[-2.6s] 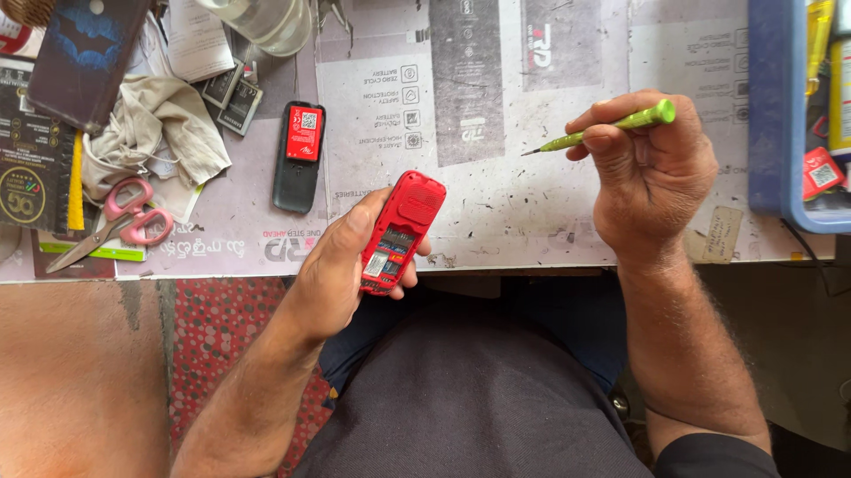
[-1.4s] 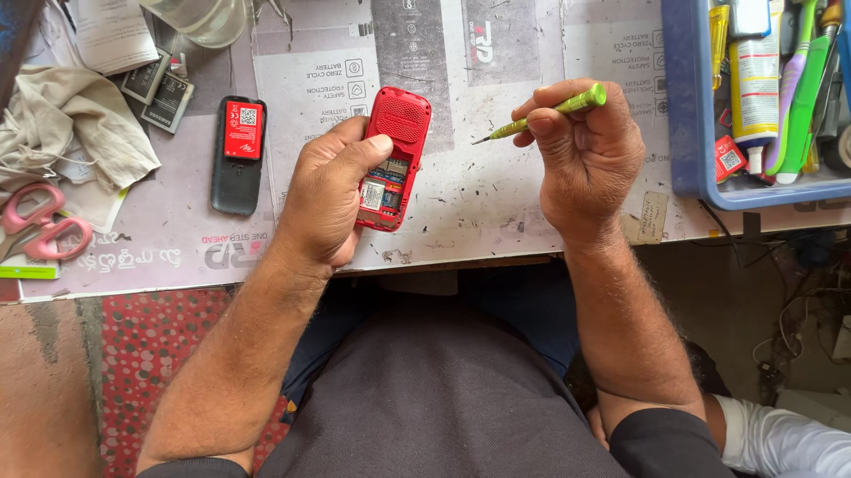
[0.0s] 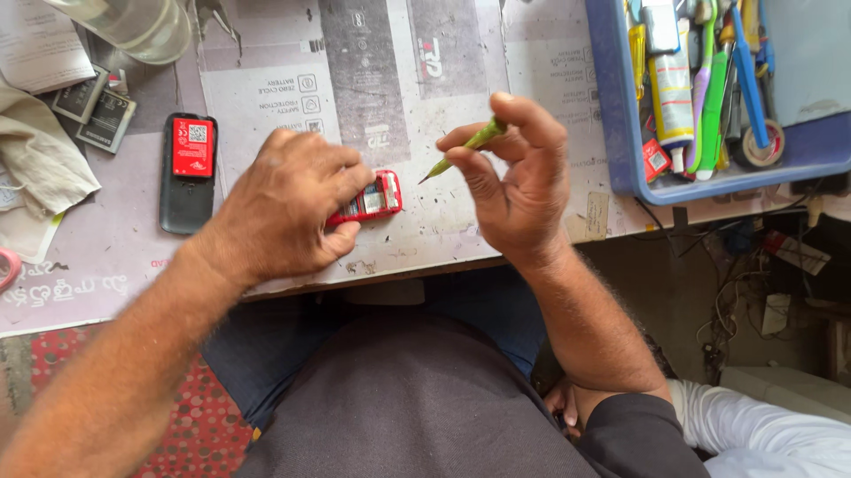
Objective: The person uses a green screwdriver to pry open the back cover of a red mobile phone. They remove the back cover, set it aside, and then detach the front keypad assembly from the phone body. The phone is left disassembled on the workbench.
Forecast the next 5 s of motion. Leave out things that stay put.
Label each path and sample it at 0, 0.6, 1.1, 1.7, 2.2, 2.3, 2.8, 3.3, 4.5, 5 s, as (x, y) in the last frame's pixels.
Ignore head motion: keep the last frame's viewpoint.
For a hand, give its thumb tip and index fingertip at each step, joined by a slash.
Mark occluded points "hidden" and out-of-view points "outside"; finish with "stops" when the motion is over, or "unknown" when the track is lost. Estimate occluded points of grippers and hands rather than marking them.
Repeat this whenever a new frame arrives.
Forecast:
green screwdriver: (463, 150) (416, 140) (418, 147) (402, 148) (375, 156) (375, 156) (373, 155) (369, 156) (362, 163) (363, 160)
left hand: (349, 227)/(369, 178) (372, 228)/(360, 185) (360, 218)/(356, 179) (364, 226)/(356, 180) (367, 226)/(359, 180) (366, 226)/(358, 181) (368, 226)/(358, 186) (368, 231)/(358, 193) (373, 230)/(356, 199) (372, 229)/(357, 200)
right hand: (457, 154)/(497, 102) (413, 148)/(433, 107) (424, 157)/(456, 108) (404, 156)/(421, 112) (368, 169)/(369, 134) (367, 167)/(361, 139) (372, 172)/(364, 140) (371, 165)/(354, 133) (365, 173)/(350, 148) (366, 161)/(346, 140)

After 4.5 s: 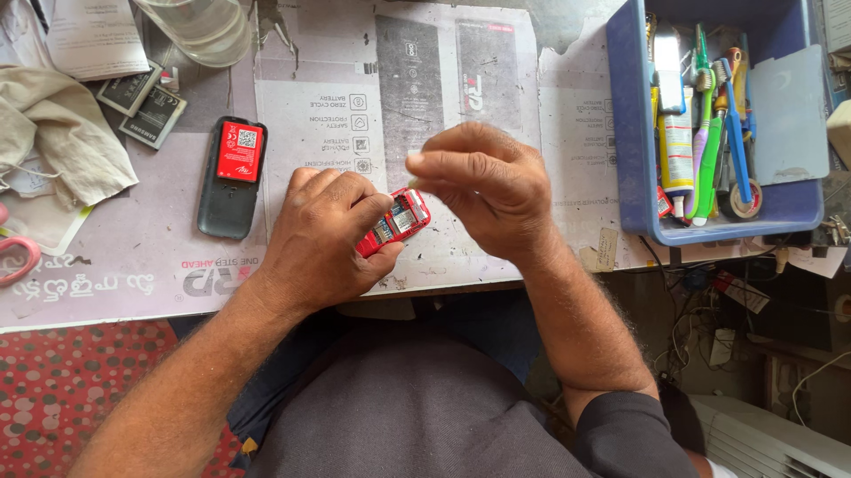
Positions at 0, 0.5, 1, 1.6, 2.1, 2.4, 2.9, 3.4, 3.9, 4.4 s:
red mobile phone: (383, 227) (384, 225) (379, 227) (380, 226) (382, 223) (379, 225) (384, 224) (349, 175) (338, 158) (358, 213)
green screwdriver: (418, 178) (418, 174) (412, 180) (410, 176) (414, 175) (422, 165) (455, 150) (482, 140) (489, 113) (491, 102)
left hand: (398, 244)/(387, 213) (397, 244)/(388, 213) (394, 248)/(380, 216) (395, 246)/(382, 216) (395, 246)/(384, 214) (396, 241)/(383, 207) (400, 254)/(380, 194) (370, 206)/(338, 149) (351, 197)/(323, 140) (381, 244)/(362, 202)
right hand: (415, 187)/(411, 163) (417, 176)/(408, 155) (415, 178)/(411, 154) (414, 176)/(408, 157) (413, 180)/(415, 150) (435, 160)/(430, 135) (464, 143)/(474, 102) (489, 125)/(504, 86) (474, 120)/(475, 88) (470, 114)/(463, 103)

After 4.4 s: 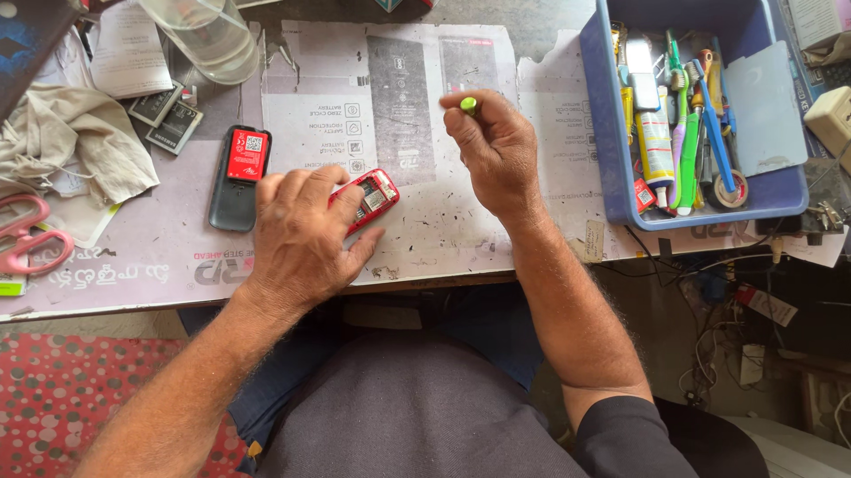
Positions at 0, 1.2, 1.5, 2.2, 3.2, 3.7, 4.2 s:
green screwdriver: (467, 106) (411, 180) (410, 182) (410, 184) (389, 184) stops
left hand: (378, 235)/(359, 197) (369, 218)/(354, 187) (370, 220)/(354, 188) (370, 221)/(355, 189) (364, 216)/(349, 187) stops
right hand: (448, 117)/(443, 109) (412, 184)/(434, 159) (413, 187)/(436, 162) (410, 189)/(426, 164) (390, 183)/(387, 163) (393, 201)/(389, 179) (395, 192)/(389, 172)

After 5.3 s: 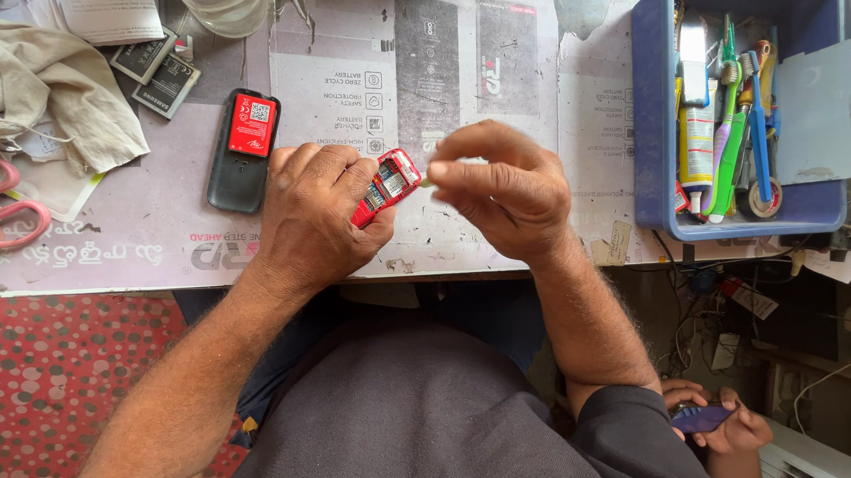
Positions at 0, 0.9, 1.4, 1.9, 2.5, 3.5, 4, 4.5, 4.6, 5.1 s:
red mobile phone: (376, 194) (378, 192) (376, 193) (376, 192) (375, 192) (376, 188) (375, 167) (371, 148) (377, 155) (381, 199)
green screwdriver: (429, 182) (433, 180) (432, 183) (430, 184) (433, 179) (457, 161) (507, 129) (525, 123) (536, 116) (420, 100)
left hand: (383, 204)/(375, 174) (386, 205)/(377, 173) (386, 204)/(375, 172) (385, 203)/(374, 171) (385, 205)/(373, 166) (386, 206)/(372, 163) (381, 184)/(368, 175) (382, 188)/(379, 124) (386, 187)/(386, 122) (408, 227)/(370, 175)
right hand: (436, 187)/(432, 169) (433, 192)/(432, 170) (432, 193)/(431, 171) (430, 198)/(428, 174) (429, 195)/(431, 170) (465, 167)/(470, 138) (518, 123)/(547, 80) (533, 112)/(562, 67) (528, 107)/(547, 62) (417, 106)/(417, 103)

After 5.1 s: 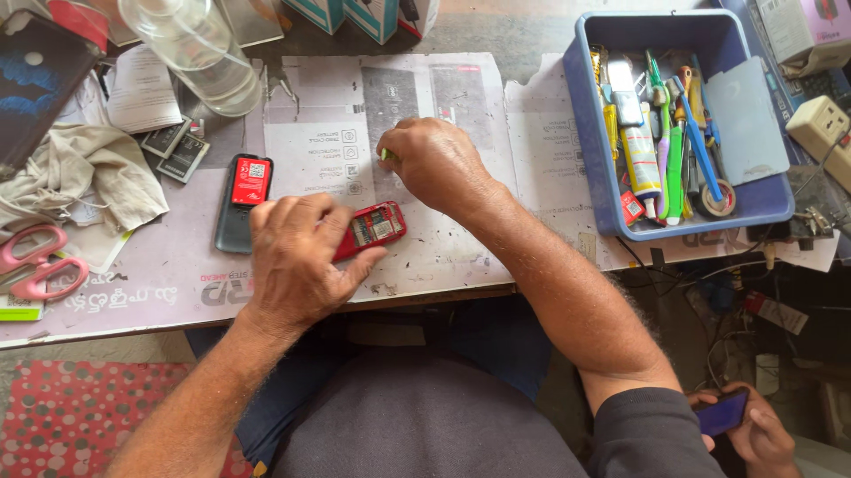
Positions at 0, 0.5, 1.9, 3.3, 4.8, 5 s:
red mobile phone: (359, 232) (350, 232) (361, 246) (359, 246) (362, 229) (351, 211)
green screwdriver: (388, 154) (364, 161) (420, 185) (388, 195) (421, 153) (439, 145)
left hand: (385, 254)/(348, 214) (369, 275)/(338, 279) (363, 266)/(354, 228) (364, 264)/(353, 231) (364, 252)/(355, 226) (356, 210)/(349, 190)
right hand: (386, 158)/(387, 157) (371, 159)/(379, 154) (430, 188)/(449, 152) (392, 203)/(391, 172) (427, 147)/(435, 111) (443, 138)/(456, 101)

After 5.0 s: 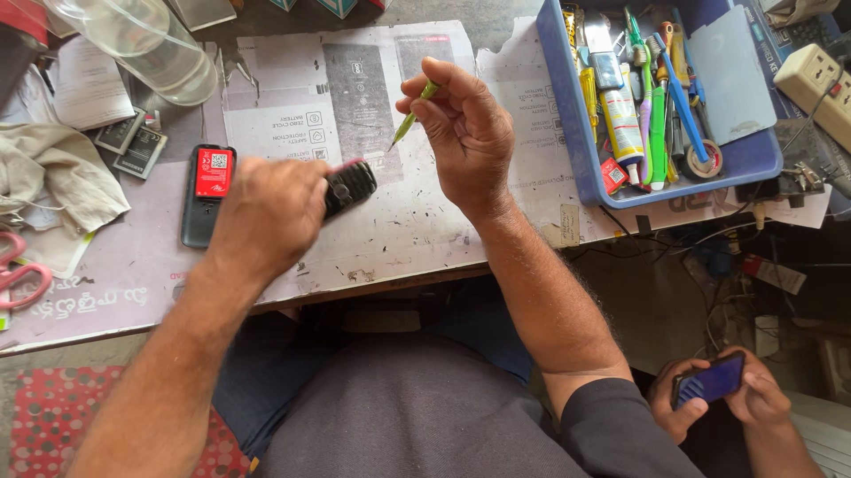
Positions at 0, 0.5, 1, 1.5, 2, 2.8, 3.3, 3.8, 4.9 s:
red mobile phone: (332, 194) (323, 179) (306, 173) (350, 233) (352, 242) (360, 241) stops
green screwdriver: (412, 116) (426, 111) (425, 88) (366, 178) (356, 190) (363, 186) (231, 210) (355, 227) (403, 180)
left hand: (335, 191)/(326, 171) (343, 201)/(323, 161) (331, 198)/(300, 161) (344, 251)/(348, 233) (345, 266)/(329, 273) (303, 261)/(281, 279) (323, 273)/(295, 293) (322, 274)/(290, 294) (433, 316)/(421, 316)
right hand: (416, 109)/(425, 67) (421, 105)/(434, 65) (416, 107)/(416, 70) (368, 179)/(373, 179) (370, 181)/(366, 185) (368, 184)/(376, 186) (235, 195)/(243, 193) (358, 258)/(340, 205) (407, 190)/(399, 140)

